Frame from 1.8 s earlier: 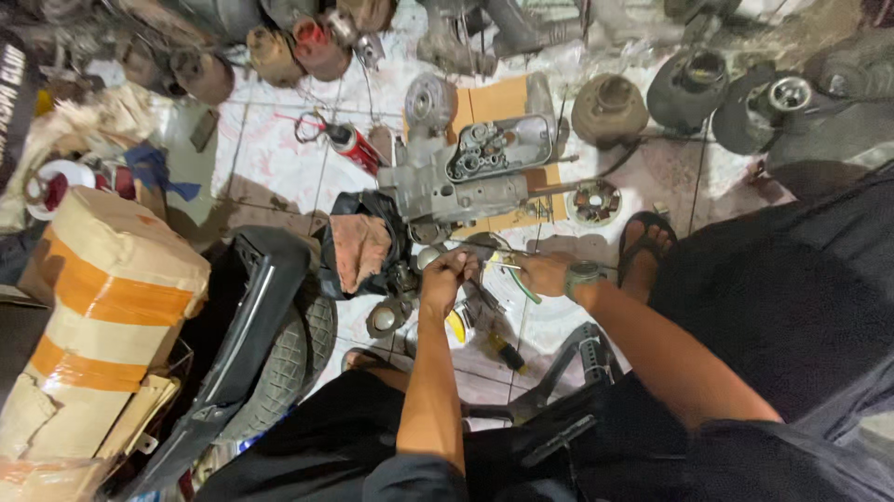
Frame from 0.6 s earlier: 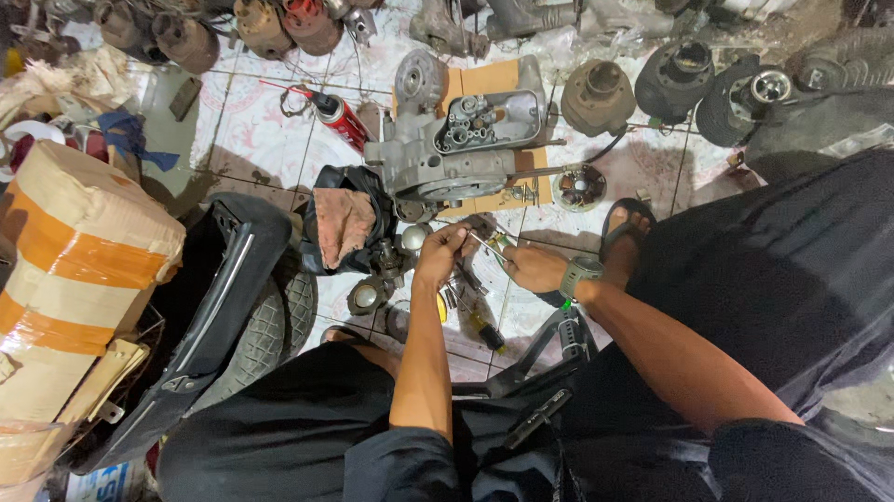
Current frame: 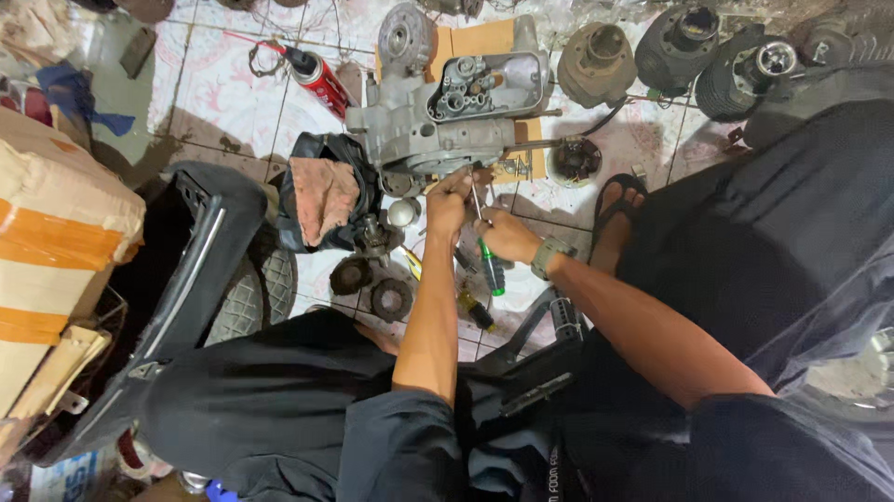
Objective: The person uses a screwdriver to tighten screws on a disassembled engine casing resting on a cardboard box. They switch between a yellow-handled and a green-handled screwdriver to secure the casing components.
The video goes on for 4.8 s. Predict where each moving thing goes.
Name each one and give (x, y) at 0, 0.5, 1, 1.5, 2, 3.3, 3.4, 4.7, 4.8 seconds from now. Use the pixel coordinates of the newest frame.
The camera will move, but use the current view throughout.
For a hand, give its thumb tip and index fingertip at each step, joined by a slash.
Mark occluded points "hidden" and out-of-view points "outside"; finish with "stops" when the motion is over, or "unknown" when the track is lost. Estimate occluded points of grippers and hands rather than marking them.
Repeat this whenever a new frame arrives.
green-handled screwdriver: (485, 244) (475, 242) (478, 234) (469, 236) (471, 234) (478, 229) (476, 228) (494, 223) (491, 222)
left hand: (470, 177)/(468, 169) (478, 188)/(472, 164) (483, 179)/(475, 156) (476, 179)/(469, 158) (475, 176)/(468, 158) (476, 178)/(470, 159) (475, 175)/(471, 157) (465, 154)/(469, 161) (466, 160)/(468, 160)
right hand: (471, 222)/(473, 225) (457, 232)/(461, 230) (461, 216)/(470, 212) (454, 219)/(456, 221) (455, 215)/(459, 216) (456, 205)/(461, 205) (463, 204)/(467, 204) (480, 196)/(474, 204) (483, 196)/(477, 205)

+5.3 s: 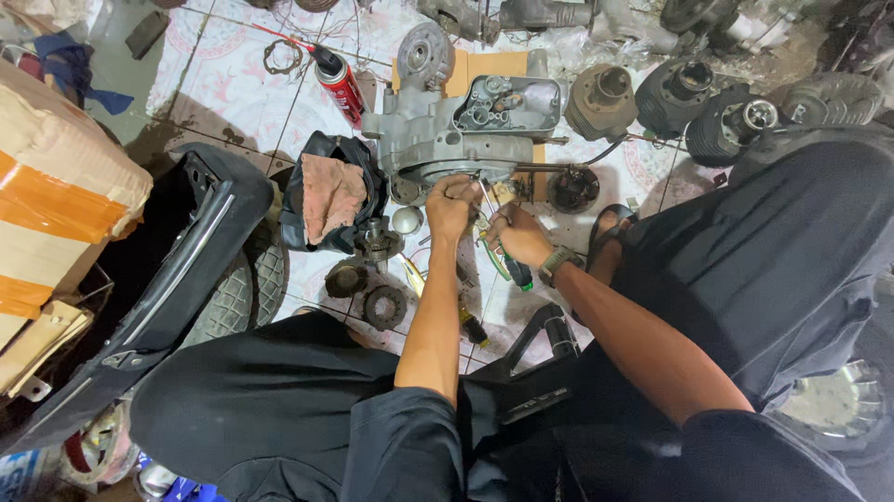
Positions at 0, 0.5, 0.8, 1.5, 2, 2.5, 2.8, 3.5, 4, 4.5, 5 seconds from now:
left hand: (476, 185)/(467, 179) (477, 189)/(476, 174) (478, 190)/(477, 177) (475, 190)/(475, 181) (482, 190)/(482, 181) (491, 177)/(487, 173) (490, 176)/(487, 174) (491, 175)/(487, 172) (488, 175)/(484, 171) (491, 185)/(490, 177) (497, 181)/(489, 175)
right hand: (497, 214)/(494, 222) (501, 219)/(498, 227) (502, 221)/(498, 231) (500, 222)/(497, 231) (500, 224)/(499, 226) (488, 221)/(489, 226) (486, 213)/(486, 221) (485, 211)/(486, 218) (474, 217)/(469, 229) (477, 211)/(476, 218) (488, 201)/(476, 215)

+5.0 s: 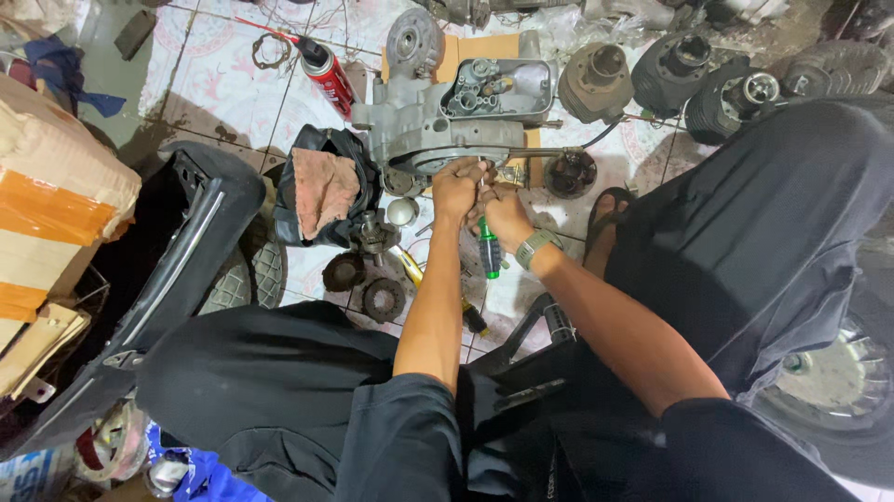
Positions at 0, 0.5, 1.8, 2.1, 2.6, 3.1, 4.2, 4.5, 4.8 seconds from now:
right hand: (481, 186)/(470, 201) (487, 188)/(476, 201) (476, 195)/(472, 204) (476, 192)/(482, 194) (473, 198)/(475, 199) (475, 199)/(468, 203) (468, 195)/(464, 198) stops

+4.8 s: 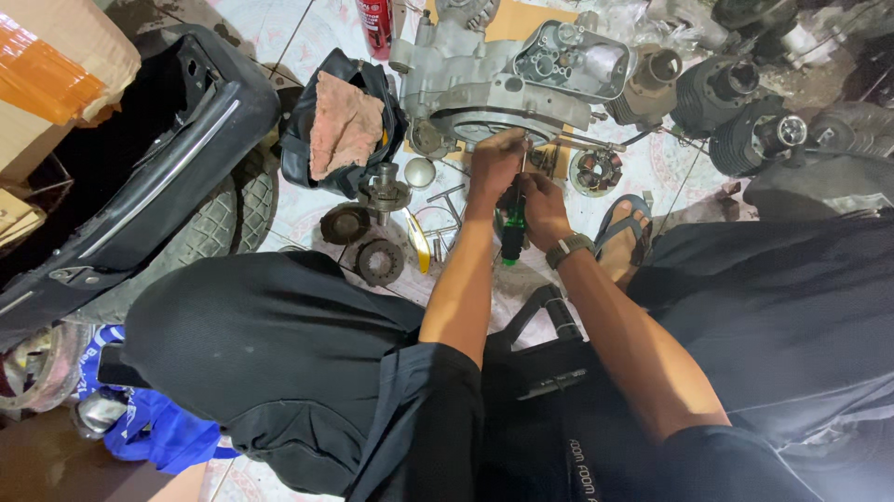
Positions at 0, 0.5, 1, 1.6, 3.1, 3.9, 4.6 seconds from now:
left hand: (523, 139)/(523, 127) (526, 139)/(522, 129) (529, 140)/(526, 130) (534, 139)/(530, 128) (532, 137)/(531, 131) (528, 122)/(526, 135) (550, 147)/(546, 144)

